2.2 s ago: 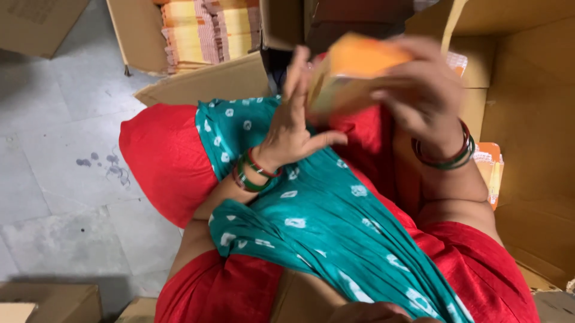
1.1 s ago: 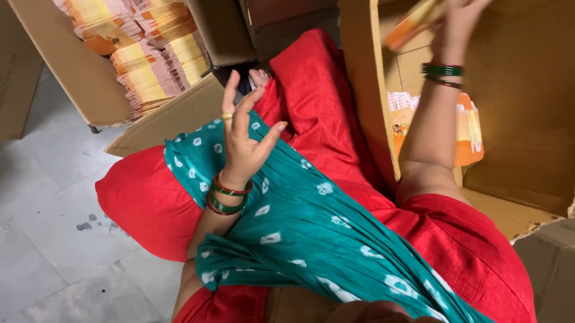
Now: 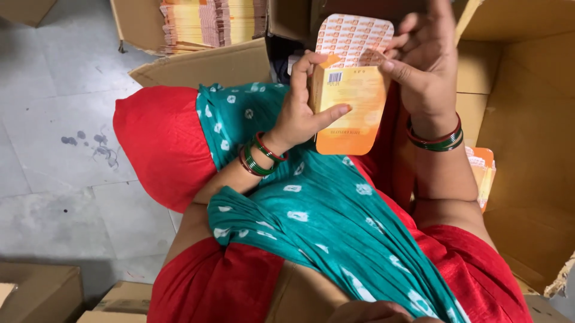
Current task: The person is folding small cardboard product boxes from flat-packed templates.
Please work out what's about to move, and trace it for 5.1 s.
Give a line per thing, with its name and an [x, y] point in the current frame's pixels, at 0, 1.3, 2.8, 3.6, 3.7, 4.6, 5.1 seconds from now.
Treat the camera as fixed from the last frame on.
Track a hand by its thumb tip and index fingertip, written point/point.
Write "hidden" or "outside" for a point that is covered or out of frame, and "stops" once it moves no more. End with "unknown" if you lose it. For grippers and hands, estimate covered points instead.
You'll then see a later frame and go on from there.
orange and yellow product box: [352, 94] [353, 110] hidden hidden hidden hidden hidden
bunch of flat orange box templates: hidden hidden hidden [510, 174] [503, 174] [494, 133] [488, 111]
left hand: [346, 108]/[324, 56] [349, 125]/[331, 53] [320, 117]/[322, 80] [321, 119]/[319, 85] [321, 119]/[319, 86] [316, 117]/[315, 86] [316, 117]/[314, 88]
right hand: [384, 64]/[414, 8] [380, 74]/[380, 63] unknown

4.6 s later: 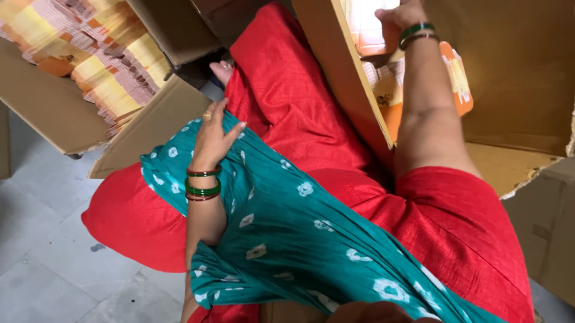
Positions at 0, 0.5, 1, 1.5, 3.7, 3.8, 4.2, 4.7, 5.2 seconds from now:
bunch of flat orange box templates: [399, 42] [382, 22] [377, 16] hidden [355, 24] stops
orange and yellow product box: hidden hidden hidden hidden hidden hidden [217, 51] [218, 91] [158, 102]
left hand: [243, 124]/[224, 98] [243, 124]/[224, 99] [244, 125]/[225, 100] [244, 125]/[225, 100] [243, 119]/[228, 93] [251, 120]/[235, 88] [213, 113]/[200, 93] [163, 120]/[178, 85] [174, 167]/[140, 107]

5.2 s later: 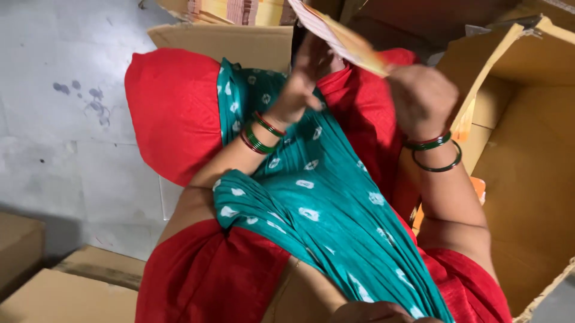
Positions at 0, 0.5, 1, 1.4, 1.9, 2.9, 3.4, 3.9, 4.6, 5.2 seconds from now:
orange and yellow product box: [343, 39] [340, 72] [349, 85] [380, 93] [366, 107] [366, 122] [372, 125] hidden hidden hidden
orange and yellow product box: hidden hidden hidden hidden hidden hidden hidden hidden outside [391, 106]
left hand: [302, 93]/[313, 29] [336, 125]/[350, 66] [337, 118]/[347, 65] [362, 94]/[344, 39] [361, 94]/[348, 75] [369, 112]/[365, 66] [370, 126]/[369, 85] [365, 91]/[359, 53] [385, 117]/[390, 79] [383, 119]/[383, 78]
right hand: [394, 79]/[389, 77] [340, 130]/[359, 65] [349, 113]/[377, 67] [391, 86]/[415, 55] [385, 84]/[420, 35] [394, 86]/[395, 76] [406, 111]/[409, 99] [490, 105]/[516, 88] [549, 92]/outside [420, 84]/[420, 84]

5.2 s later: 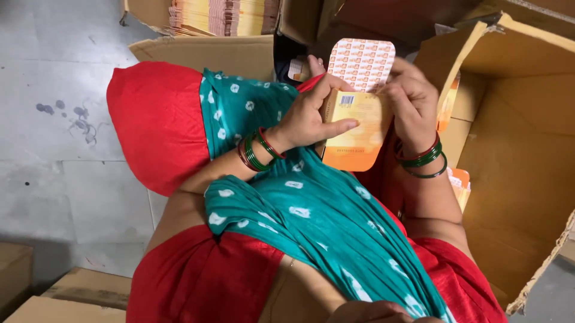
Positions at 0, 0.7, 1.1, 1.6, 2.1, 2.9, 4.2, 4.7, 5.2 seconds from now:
orange and yellow product box: [358, 112] [362, 123] [363, 129] [361, 128] hidden hidden hidden hidden hidden
orange and yellow product box: hidden hidden hidden hidden hidden [491, 86] [367, 124] [397, 90] hidden
left hand: [352, 124]/[347, 85] [357, 127]/[349, 62] [359, 134]/[357, 76] [352, 124]/[346, 94] [360, 120]/[356, 65] [368, 140]/[375, 93] [362, 130]/[353, 64] [366, 139]/[360, 85] [365, 124]/[370, 72]
right hand: [382, 90]/[382, 89] [386, 92]/[387, 78] [382, 93]/[387, 86] [380, 114]/[380, 101] [508, 75]/[515, 82] [453, 93]/outside [397, 90]/[400, 82] [432, 104]/[444, 100] [444, 98]/[468, 84]

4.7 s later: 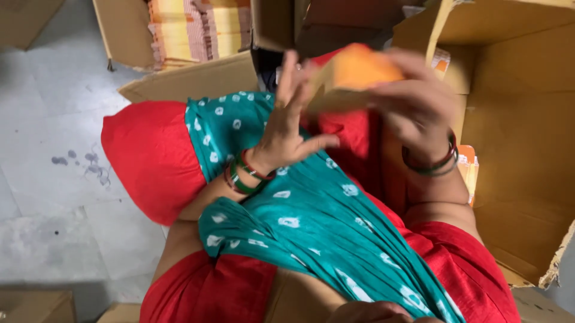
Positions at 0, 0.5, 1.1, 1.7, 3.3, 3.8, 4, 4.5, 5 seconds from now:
orange and yellow product box: hidden hidden [491, 57] [325, 98] [409, 61] hidden hidden hidden hidden
orange and yellow product box: hidden hidden hidden hidden hidden [435, 69] [447, 68] [347, 77] [332, 97]
left hand: [334, 133]/[310, 84] [334, 117]/[322, 67] [341, 131]/[339, 92] [325, 115]/[280, 50] [339, 141]/[298, 81] [334, 119]/[311, 66] [336, 118]/[325, 71] [351, 132]/[315, 65] [334, 122]/[307, 65]
right hand: [388, 88]/[398, 82] [428, 67]/[451, 47] [508, 52]/[559, 24] [331, 89]/[351, 52] [401, 74]/[418, 57] [413, 79]/[438, 60] [424, 72]/[459, 62] [355, 96]/[416, 23] [360, 74]/[363, 67]

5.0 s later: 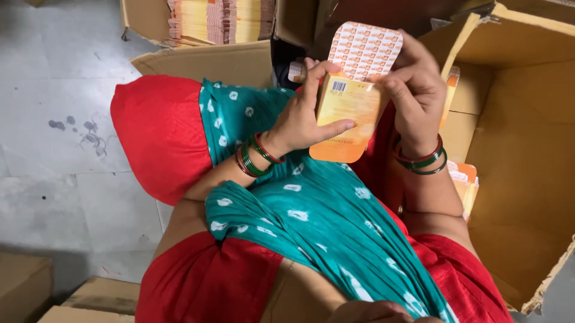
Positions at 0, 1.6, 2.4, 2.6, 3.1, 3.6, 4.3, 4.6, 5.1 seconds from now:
orange and yellow product box: hidden hidden [502, 82] [416, 86] [359, 106] [364, 120] [358, 121] hidden hidden
left hand: [349, 126]/[333, 66] [359, 124]/[347, 59] [358, 134]/[365, 90] [364, 143]/[357, 77] [352, 127]/[343, 73] [357, 126]/[337, 57] [355, 134]/[353, 92] [362, 129]/[342, 62] [363, 125]/[371, 73]
right hand: [384, 82]/[388, 75] [517, 59]/[539, 44] [485, 80]/[564, 48] [390, 107]/[504, 32] [387, 86]/[385, 79] [385, 93]/[396, 75] [383, 117]/[387, 110] unknown

